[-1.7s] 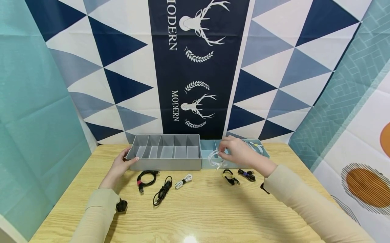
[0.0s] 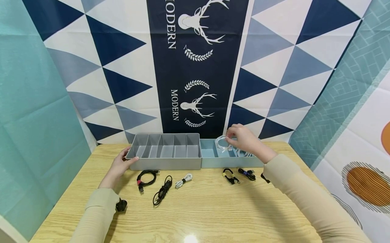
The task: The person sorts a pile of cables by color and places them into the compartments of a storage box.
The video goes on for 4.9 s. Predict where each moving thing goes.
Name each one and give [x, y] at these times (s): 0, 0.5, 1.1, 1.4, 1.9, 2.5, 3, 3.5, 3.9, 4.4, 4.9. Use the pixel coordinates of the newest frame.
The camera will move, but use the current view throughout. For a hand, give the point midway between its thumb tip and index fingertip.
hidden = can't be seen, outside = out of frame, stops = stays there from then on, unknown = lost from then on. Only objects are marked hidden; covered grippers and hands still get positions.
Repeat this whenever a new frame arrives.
coiled white cable: [224, 143] [225, 141] [226, 141] [226, 142] [225, 145] [224, 148] [223, 149] stops

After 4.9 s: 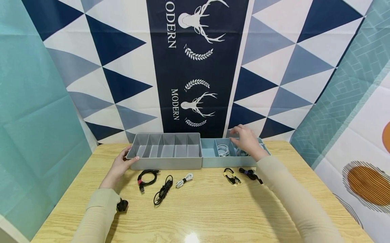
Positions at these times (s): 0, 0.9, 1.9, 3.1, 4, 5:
right hand: [236, 137] [235, 134] [226, 138] [213, 150] [202, 163] [196, 173]

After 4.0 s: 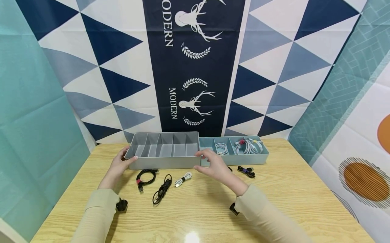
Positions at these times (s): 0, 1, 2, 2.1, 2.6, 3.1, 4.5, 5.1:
white cable with black tie: [183, 180] [183, 180] [183, 180] [183, 179] [183, 180] [184, 181] [192, 177] [196, 172]
right hand: [201, 162] [195, 172] [195, 177] [194, 177] [194, 179] [195, 181] [200, 173] [205, 169]

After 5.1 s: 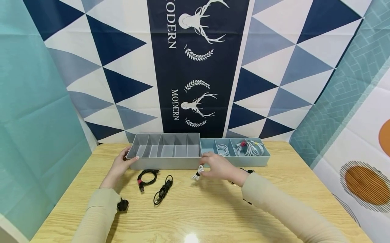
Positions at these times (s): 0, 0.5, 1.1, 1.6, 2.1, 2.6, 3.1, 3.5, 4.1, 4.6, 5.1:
white cable with black tie: [198, 173] [202, 169] [205, 161] [209, 155] [211, 150] [211, 147] stops
right hand: [206, 170] [209, 165] [214, 158] [217, 153] [219, 148] [220, 144] stops

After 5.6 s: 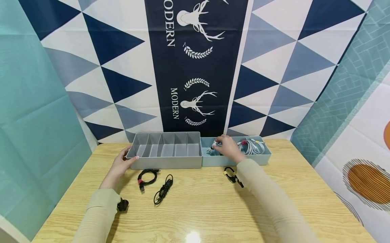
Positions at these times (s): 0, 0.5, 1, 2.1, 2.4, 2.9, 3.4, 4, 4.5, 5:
right hand: [220, 145] [219, 145] [221, 145] [244, 135] [252, 134] [266, 136] [272, 141] [273, 147] stops

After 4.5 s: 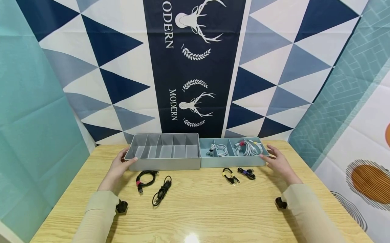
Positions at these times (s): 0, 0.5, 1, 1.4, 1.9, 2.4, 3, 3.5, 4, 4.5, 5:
left hand: [138, 152] [138, 152] [138, 152] [137, 153] [135, 156] [136, 163] [143, 175] [146, 184] [149, 190] [149, 190] [149, 186]

